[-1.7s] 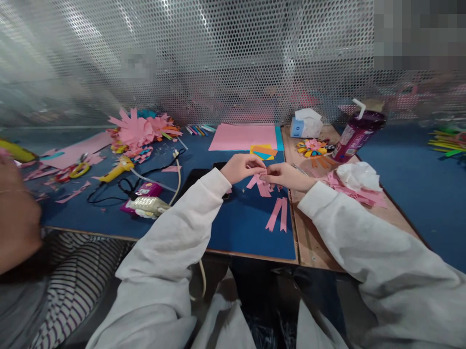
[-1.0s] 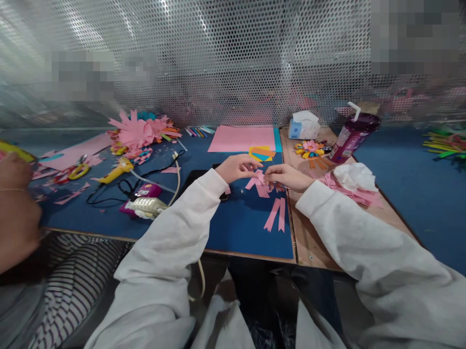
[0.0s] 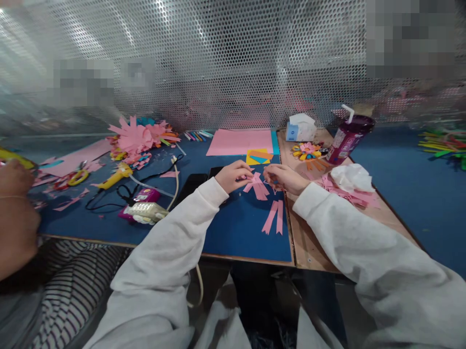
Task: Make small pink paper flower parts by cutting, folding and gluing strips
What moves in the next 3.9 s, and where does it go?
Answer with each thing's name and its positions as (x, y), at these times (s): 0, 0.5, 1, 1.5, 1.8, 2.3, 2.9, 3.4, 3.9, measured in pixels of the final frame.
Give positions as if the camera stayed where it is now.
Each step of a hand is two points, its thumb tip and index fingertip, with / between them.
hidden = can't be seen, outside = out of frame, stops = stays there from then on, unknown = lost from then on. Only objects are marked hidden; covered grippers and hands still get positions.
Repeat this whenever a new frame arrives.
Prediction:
red and yellow scissors: hidden hidden hidden (311, 191) (311, 191) (311, 191) (312, 196) (316, 184) (293, 188)
small pink paper flower: (252, 176) (242, 173) (243, 172) (243, 172) hidden hidden hidden hidden hidden
pink paper strip: hidden hidden hidden (249, 177) (254, 175) (262, 173) (262, 179) (262, 178) (256, 172)
left hand: (252, 182)/(253, 180) (240, 185)/(239, 182) (239, 184)/(239, 180) (249, 178)/(248, 167) (256, 177)/(252, 159) (261, 172)/(258, 170) (262, 179)/(260, 174) (261, 179)/(259, 174) (257, 171)/(250, 172)
right hand: (263, 170)/(267, 177) (262, 171)/(264, 178) (261, 173)/(264, 178) (254, 181)/(255, 183) (259, 177)/(263, 188) (279, 174)/(283, 182) (317, 204)/(326, 204) (325, 194)/(319, 191) (306, 206)/(298, 190)

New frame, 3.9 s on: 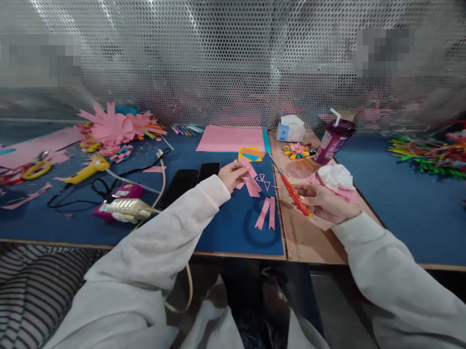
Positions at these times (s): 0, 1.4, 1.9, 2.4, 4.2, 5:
red and yellow scissors: (287, 184) (279, 183) stops
pink paper strip: (249, 169) (240, 160) stops
left hand: (251, 168)/(243, 168) (240, 159)/(229, 155) (241, 160)/(232, 158) (242, 160)/(233, 158) stops
right hand: (298, 202)/(290, 187) (281, 194)/(282, 193) (277, 196)/(277, 193) stops

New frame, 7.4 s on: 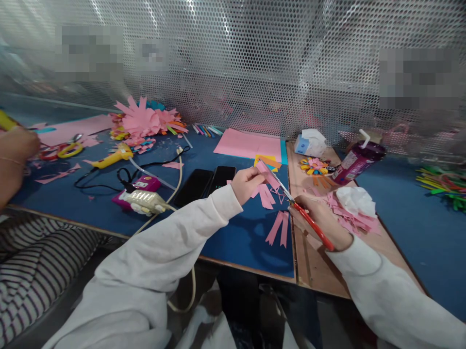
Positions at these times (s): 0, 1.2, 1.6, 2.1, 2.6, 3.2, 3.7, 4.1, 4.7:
red and yellow scissors: (295, 205) (295, 206) (295, 206) (295, 207) (294, 202) (306, 198) (319, 202) (319, 210) (312, 224)
pink paper strip: (268, 174) (268, 176) (268, 176) (268, 178) (266, 176) (246, 172) (240, 169) (244, 171) (247, 172)
left hand: (267, 174)/(269, 180) (271, 175)/(270, 179) (270, 175)/(270, 179) (270, 176)/(269, 180) (266, 174)/(264, 177) (243, 159)/(245, 161) (239, 158)/(238, 161) (242, 161)/(242, 163) (246, 164)/(243, 165)
right hand: (290, 209)/(294, 212) (287, 212)/(295, 215) (286, 214)/(295, 215) (286, 213)/(296, 217) (292, 207)/(297, 221) (306, 204)/(314, 202) (315, 202)/(321, 210) (318, 210)/(322, 215) (300, 202)/(301, 204)

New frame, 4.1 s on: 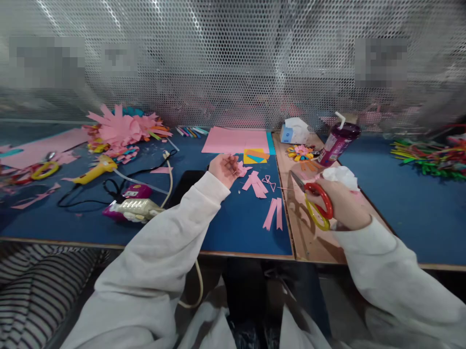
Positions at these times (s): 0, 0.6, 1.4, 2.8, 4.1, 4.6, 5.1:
red and yellow scissors: (307, 191) (296, 186) stops
pink paper strip: (233, 165) (236, 166) (233, 165) (217, 151) (244, 181) (250, 178) (253, 179)
left hand: (230, 156)/(230, 157) (234, 158)/(232, 159) (231, 157)/(230, 158) (219, 152)/(217, 150) (246, 184)/(243, 183) (252, 175)/(250, 175) (256, 181)/(256, 176)
right hand: (307, 191)/(311, 196) (290, 187)/(292, 189) (289, 171)/(291, 176) unknown

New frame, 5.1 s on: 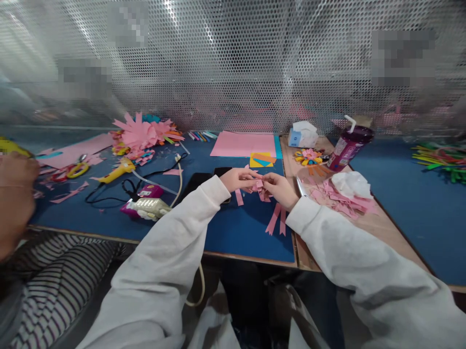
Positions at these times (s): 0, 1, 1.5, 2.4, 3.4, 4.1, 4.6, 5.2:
left hand: (260, 185)/(261, 180) (256, 185)/(257, 177) (256, 184)/(257, 176) (260, 183)/(259, 182) (257, 190)/(260, 178) (259, 197)/(254, 190) (258, 200)/(253, 193) (258, 202)/(252, 196)
right hand: (259, 182)/(261, 182) (255, 179)/(261, 183) (256, 180)/(261, 184) (255, 182)/(259, 187) (257, 179)/(262, 185) (260, 175)/(269, 186) (260, 174)/(268, 187) (262, 172)/(268, 186)

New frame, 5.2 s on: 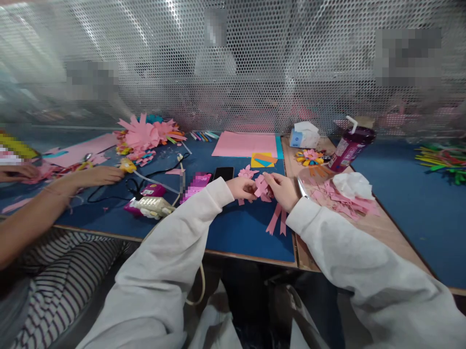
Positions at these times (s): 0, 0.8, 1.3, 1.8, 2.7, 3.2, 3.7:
pink paper strip: (261, 185) (269, 182) (269, 182) (266, 179) (267, 176) (268, 174) (266, 181)
left hand: (259, 202)/(253, 196) (258, 185)/(263, 183) (270, 183)/(265, 191) (269, 180)/(266, 187) (267, 176)/(263, 185) (265, 176)/(262, 179) (261, 173)/(256, 175)
right hand: (263, 172)/(269, 186) (276, 166)/(276, 182) (270, 170)/(275, 185) (268, 173)/(268, 182) (272, 170)/(269, 180) (278, 174)/(280, 181) (269, 193)/(270, 197)

